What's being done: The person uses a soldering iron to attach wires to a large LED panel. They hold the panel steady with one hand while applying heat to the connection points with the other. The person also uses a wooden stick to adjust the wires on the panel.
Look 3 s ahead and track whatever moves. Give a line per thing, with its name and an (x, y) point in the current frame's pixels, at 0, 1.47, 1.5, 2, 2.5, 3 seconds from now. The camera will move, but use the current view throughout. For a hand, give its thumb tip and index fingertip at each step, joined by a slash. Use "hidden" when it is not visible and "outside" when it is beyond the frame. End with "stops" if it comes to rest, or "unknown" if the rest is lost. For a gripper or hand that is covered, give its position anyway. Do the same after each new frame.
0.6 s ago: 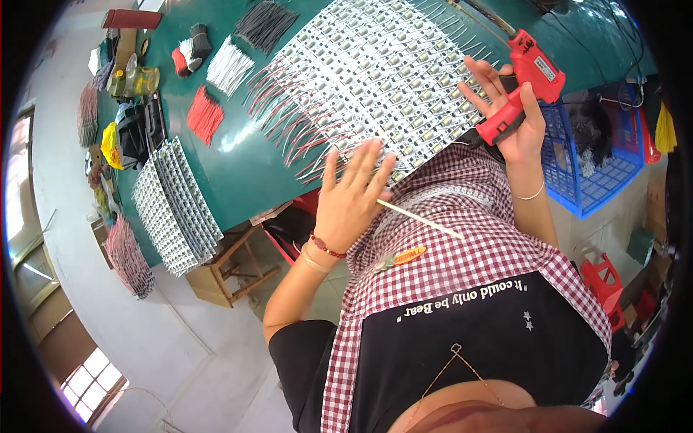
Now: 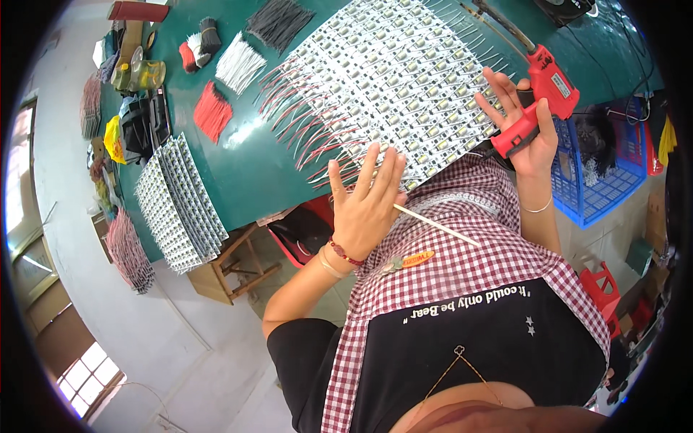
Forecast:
wooden stick: (436, 225) (392, 101) (391, 99) (394, 89) (385, 71) (360, 59)
left hand: (399, 193)/(399, 157) (385, 151)/(378, 115) (383, 151)/(376, 115) (380, 138)/(370, 105) (374, 118)/(361, 87) (367, 110)/(354, 81)

